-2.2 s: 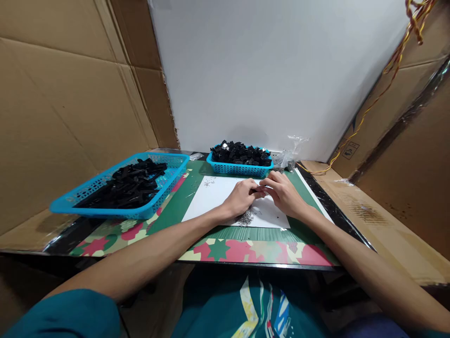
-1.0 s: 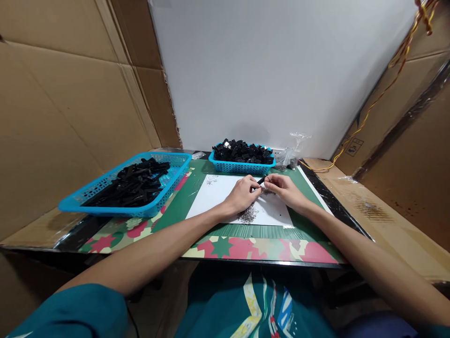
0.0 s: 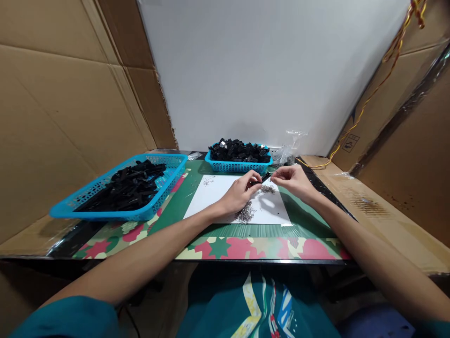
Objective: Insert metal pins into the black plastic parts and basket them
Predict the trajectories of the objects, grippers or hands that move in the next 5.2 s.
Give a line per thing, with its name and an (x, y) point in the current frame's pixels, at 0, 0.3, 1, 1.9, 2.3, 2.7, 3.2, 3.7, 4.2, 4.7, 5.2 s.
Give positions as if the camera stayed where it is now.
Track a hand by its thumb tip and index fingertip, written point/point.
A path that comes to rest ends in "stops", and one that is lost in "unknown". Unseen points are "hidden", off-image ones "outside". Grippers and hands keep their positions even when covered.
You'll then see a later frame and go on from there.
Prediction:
black plastic part: (264, 177) (263, 188) (263, 195) (265, 195) (263, 195) (264, 194) (264, 192) (245, 131) hidden hidden hidden
left hand: (263, 185)/(263, 182) (262, 185)/(263, 192) (264, 192)/(256, 207) (264, 193)/(253, 207) (264, 193)/(253, 207) (263, 193)/(256, 207) (264, 194)/(263, 200) (244, 134)/(244, 139) (252, 139)/(244, 144) (183, 146)/(176, 148) (160, 184)/(152, 180)
right hand: (269, 179)/(272, 183) (270, 185)/(274, 189) (269, 194)/(277, 198) (272, 194)/(276, 199) (273, 179)/(273, 182) (265, 185)/(274, 186) (271, 172)/(278, 177) (277, 167)/(282, 174) (279, 165)/(284, 172) (282, 169)/(278, 177) (277, 183)/(278, 188)

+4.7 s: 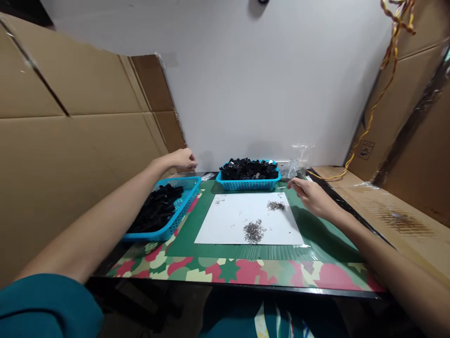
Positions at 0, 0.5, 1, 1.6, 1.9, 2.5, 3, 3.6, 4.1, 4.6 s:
black plastic part: hidden hidden (196, 168) (272, 193) (265, 195) (263, 186) (264, 190) (268, 191) stops
left hand: (199, 168)/(194, 170) (181, 203)/(175, 201) (198, 173)/(196, 172) (270, 191)/(264, 188) (265, 194)/(261, 191) (265, 190)/(265, 182) (263, 189)/(267, 185) (267, 193)/(271, 189) (269, 192)/(271, 185) (276, 196)/(275, 200)
right hand: (292, 184)/(289, 192) (289, 197)/(291, 203) (285, 206)/(290, 209) (288, 205)/(290, 208) (286, 203)/(288, 206) (287, 200)/(289, 202) (288, 197)/(292, 199) (289, 202)/(290, 200) (288, 192)/(289, 190) (274, 194)/(277, 191)

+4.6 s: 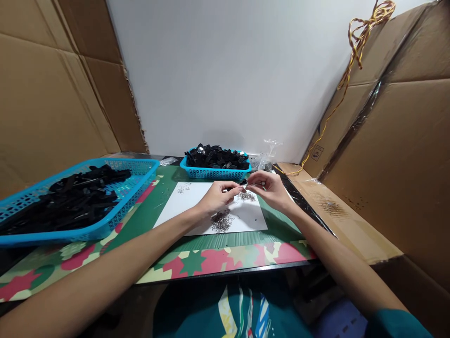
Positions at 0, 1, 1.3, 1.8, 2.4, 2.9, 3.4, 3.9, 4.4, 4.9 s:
black plastic part: (241, 184) (241, 186) (245, 187) (242, 203) (243, 207) (241, 207) (242, 207) (229, 191) (231, 185) (237, 189)
left hand: (247, 189)/(245, 193) (248, 193)/(244, 197) (248, 193)/(247, 198) (247, 207)/(249, 204) (248, 212)/(247, 211) (248, 211)/(247, 212) (247, 211)/(244, 211) (239, 189)/(243, 184) (241, 187)/(241, 186) (247, 188)/(242, 192)
right hand: (246, 187)/(248, 184) (243, 192)/(248, 196) (247, 193)/(251, 195) (253, 201)/(257, 203) (252, 204)/(254, 208) (249, 205)/(255, 210) (254, 193)/(253, 200) (251, 203)/(250, 206) (249, 182)/(253, 185) (243, 189)/(245, 190)

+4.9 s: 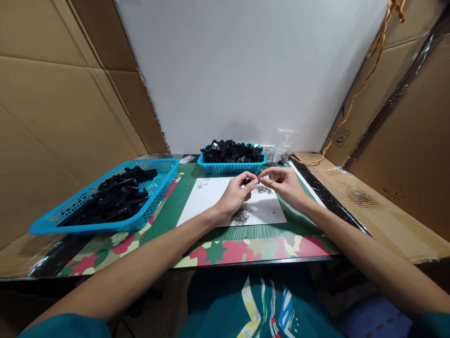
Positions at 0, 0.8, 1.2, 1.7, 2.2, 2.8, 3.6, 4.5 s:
black plastic part: (252, 180) (259, 184) (258, 195) (258, 198) (258, 197) (259, 197) (260, 198) (262, 182)
left hand: (262, 179)/(257, 184) (256, 189)/(261, 176) (261, 200)/(263, 196) (261, 205)/(262, 202) (261, 204)/(263, 203) (261, 204)/(267, 201) (261, 205)/(265, 202) (252, 185)/(250, 180)
right hand: (258, 181)/(260, 181) (268, 181)/(274, 183) (266, 189)/(271, 192) (266, 192)/(270, 196) (266, 191)/(269, 197) (259, 180)/(268, 183) (261, 184)/(269, 186) (276, 163)/(275, 166)

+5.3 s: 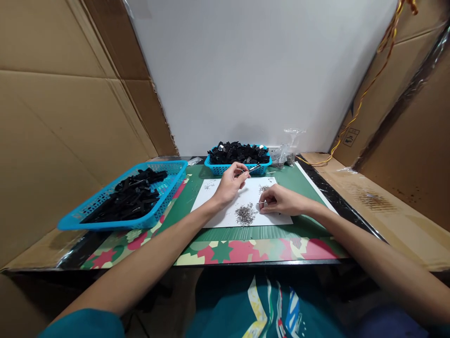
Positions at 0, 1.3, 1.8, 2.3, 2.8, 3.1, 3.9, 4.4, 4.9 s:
black plastic part: (252, 170) (263, 186) (265, 179) (266, 171) (264, 173) (264, 176) (268, 176) (264, 181) (267, 181)
left hand: (251, 173)/(246, 171) (264, 187)/(263, 191) (260, 180)/(265, 184) (263, 185)/(261, 183) (264, 187)/(258, 181) (264, 187)/(259, 182) (263, 188)/(261, 182) (266, 183)/(258, 180) (267, 186)/(262, 184)
right hand: (260, 211)/(262, 213) (263, 185)/(266, 189) (264, 179)/(268, 184) (270, 185)/(267, 189) (271, 186)/(268, 187) (270, 186)/(267, 188) (271, 184)/(267, 188) (269, 181)/(266, 184) (272, 183)/(270, 186)

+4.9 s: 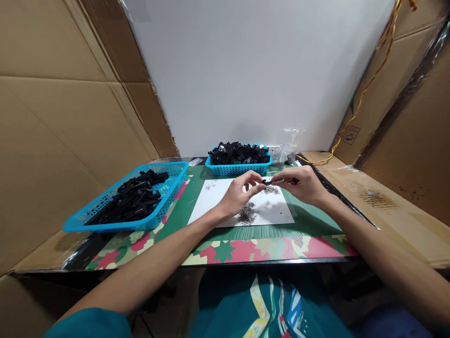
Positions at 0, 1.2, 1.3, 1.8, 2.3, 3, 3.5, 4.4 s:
black plastic part: (267, 181) (269, 197) (269, 198) (267, 197) (269, 198) (268, 200) (268, 189) hidden
left hand: (268, 186)/(262, 184) (269, 203)/(269, 201) (270, 203)/(269, 201) (267, 201)/(266, 205) (268, 203)/(267, 204) (267, 203)/(267, 205) (266, 194)/(265, 190) (247, 143)/(246, 142)
right hand: (273, 182)/(271, 185) (262, 185)/(271, 189) (262, 185)/(270, 190) (262, 190)/(268, 194) (262, 182)/(271, 188) (264, 190)/(270, 194) (275, 168)/(279, 173) (284, 169)/(283, 176)

